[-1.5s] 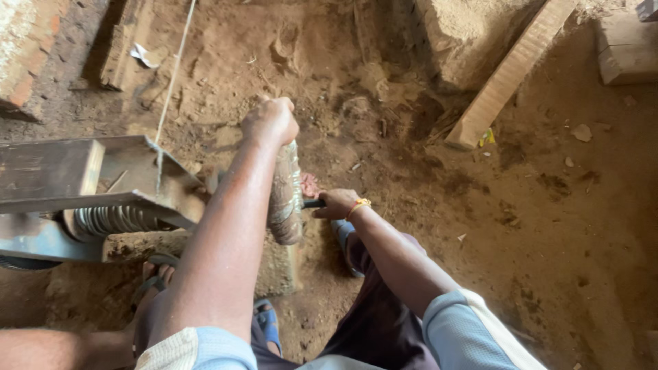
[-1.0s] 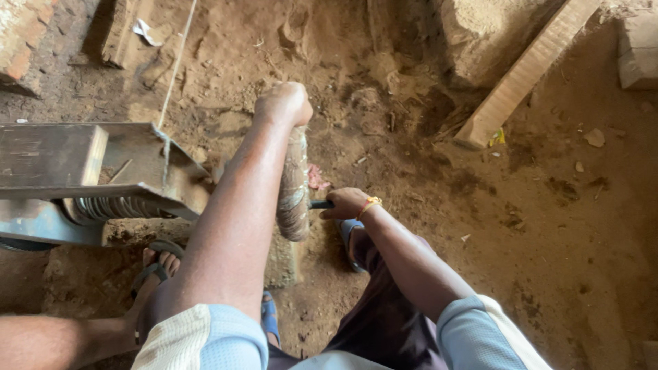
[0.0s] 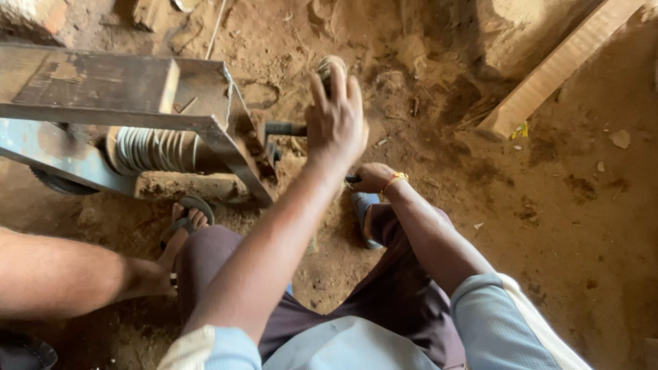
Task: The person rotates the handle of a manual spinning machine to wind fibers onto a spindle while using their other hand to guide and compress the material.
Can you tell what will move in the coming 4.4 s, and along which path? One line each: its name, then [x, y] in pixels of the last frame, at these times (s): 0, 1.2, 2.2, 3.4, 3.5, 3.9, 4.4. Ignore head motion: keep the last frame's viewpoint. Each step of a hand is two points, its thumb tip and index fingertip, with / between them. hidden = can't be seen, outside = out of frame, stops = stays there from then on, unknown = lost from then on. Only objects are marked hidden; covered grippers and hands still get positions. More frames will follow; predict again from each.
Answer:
cloth-wrapped hand wheel with crank handle: [334, 132] [337, 133] [343, 143] [349, 110] [350, 109] [335, 123] [334, 131]
left hand: [351, 109]/[345, 88] [350, 106]/[348, 100] [349, 94]/[348, 80] [357, 83]/[353, 75] [358, 82]/[353, 74] [347, 58]/[348, 51] [326, 208]/[320, 170]
right hand: [352, 189]/[362, 184] [351, 199]/[363, 192] [354, 207]/[363, 197] [307, 163]/[347, 101] [306, 160]/[349, 97] [322, 147]/[344, 91] [318, 133]/[341, 73]

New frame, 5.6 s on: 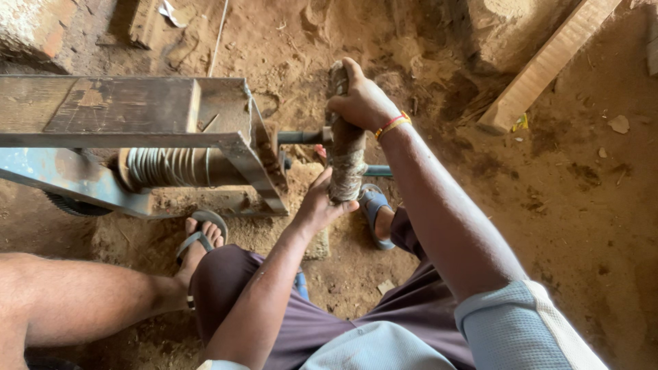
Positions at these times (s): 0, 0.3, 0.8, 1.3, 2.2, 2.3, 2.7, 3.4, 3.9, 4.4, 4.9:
left hand: [360, 206]/[355, 175] [351, 207]/[353, 176] [344, 197]/[343, 164] [333, 196]/[349, 159] [346, 192]/[354, 180] [345, 192]/[354, 181] [346, 188]/[357, 180] [340, 171]/[351, 164] [355, 199]/[360, 173] [356, 192]/[356, 180] [357, 178]/[352, 174]
right hand: [332, 105]/[349, 57] [333, 100]/[347, 57] [329, 94]/[342, 57] [328, 89]/[339, 61] [333, 58]/[339, 67] [348, 69]/[364, 59] [380, 88]/[392, 91] [382, 58]/[395, 70] [381, 38]/[395, 55] [380, 31]/[395, 49] [372, 75]/[390, 74]

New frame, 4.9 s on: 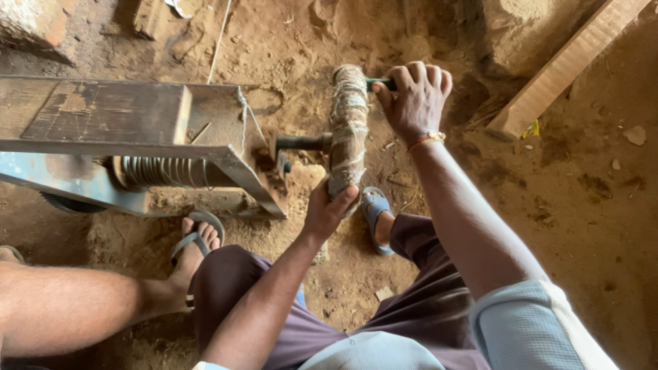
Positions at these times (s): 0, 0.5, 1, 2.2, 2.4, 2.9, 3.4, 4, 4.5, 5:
left hand: [354, 188]/[350, 181] [352, 196]/[351, 179] [360, 208]/[353, 182] [361, 199]/[353, 176] [363, 193]/[352, 174] [366, 171]/[331, 135] [376, 148]/[336, 102] [374, 121]/[331, 75] [370, 118]/[329, 76] [370, 103]/[329, 69]
right hand: [375, 80]/[394, 80] [367, 81]/[387, 75] [368, 77]/[385, 77] [366, 77]/[380, 84] [367, 82]/[378, 86] [368, 87]/[378, 90] [367, 95]/[375, 97] [364, 113]/[370, 106] [363, 115]/[369, 104] [358, 131]/[368, 111]

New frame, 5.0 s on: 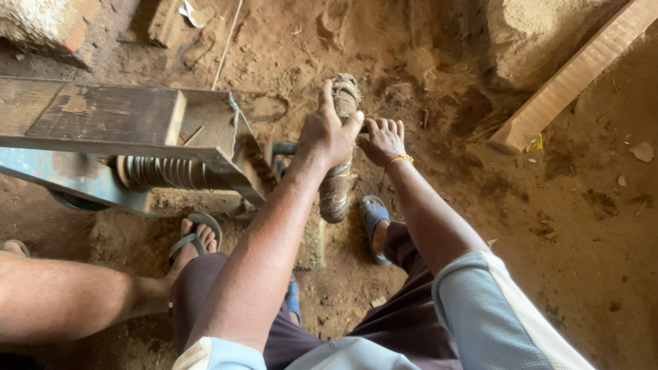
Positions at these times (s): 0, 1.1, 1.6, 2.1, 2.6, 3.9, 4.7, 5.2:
left hand: [358, 112]/[321, 80] [356, 97]/[321, 74] [357, 88]/[330, 75] [360, 83]/[348, 88] [350, 133]/[337, 85] [346, 117]/[338, 80] [346, 110]/[337, 83] [347, 106]/[338, 82]
right hand: [355, 138]/[366, 119] [354, 151]/[363, 133] [354, 156]/[363, 143] [356, 162]/[364, 151] [356, 163]/[365, 150] [351, 184]/[361, 174] [352, 191]/[360, 181] [352, 196]/[363, 184]

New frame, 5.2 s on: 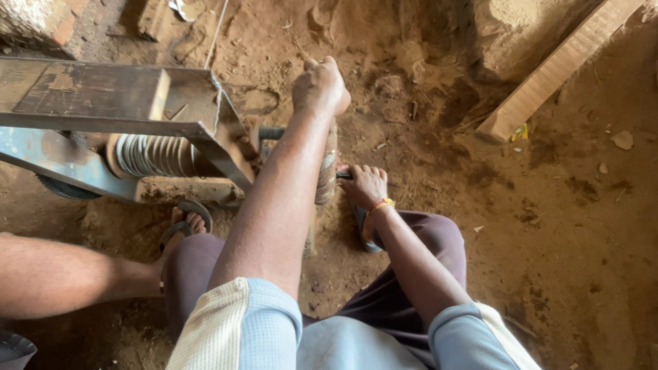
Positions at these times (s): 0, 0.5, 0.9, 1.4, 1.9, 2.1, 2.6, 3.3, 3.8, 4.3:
cloth-wrapped hand wheel with crank handle: [328, 142] [328, 140] [330, 138] [336, 134] [343, 132] [343, 130] [340, 127] [330, 132] [326, 133] [327, 139]
left hand: [333, 90]/[324, 68] [332, 84]/[324, 67] [330, 85]/[320, 73] [337, 80]/[327, 67] [342, 79]/[331, 67] [343, 78]/[331, 63] [343, 72]/[338, 67] [340, 126]/[337, 71] [331, 115]/[331, 68] [336, 108]/[332, 77]
right hand: [340, 183]/[351, 171] [338, 186]/[351, 175] [340, 188]/[351, 178] [342, 191]/[352, 184] [335, 187]/[324, 167] [334, 182]/[328, 166] [332, 166]/[326, 150] [335, 161]/[328, 167] [334, 146]/[323, 150] [332, 136]/[315, 141]

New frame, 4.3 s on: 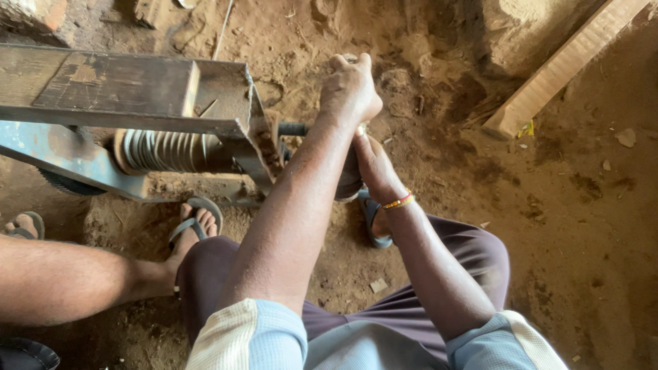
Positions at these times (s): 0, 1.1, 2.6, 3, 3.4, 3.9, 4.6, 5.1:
left hand: [361, 99]/[357, 65] [366, 78]/[359, 66] [356, 208]/[337, 162] [356, 207]/[348, 174] [357, 205]/[352, 183] [356, 200]/[353, 180] [355, 197]/[352, 176] [345, 193]/[352, 169]
right hand: [359, 129]/[338, 134] [338, 129]/[381, 84] [336, 118]/[357, 67] [334, 106]/[356, 56] [334, 96]/[355, 49] [332, 87]/[354, 44] [332, 79]/[350, 42] [329, 77]/[349, 44]

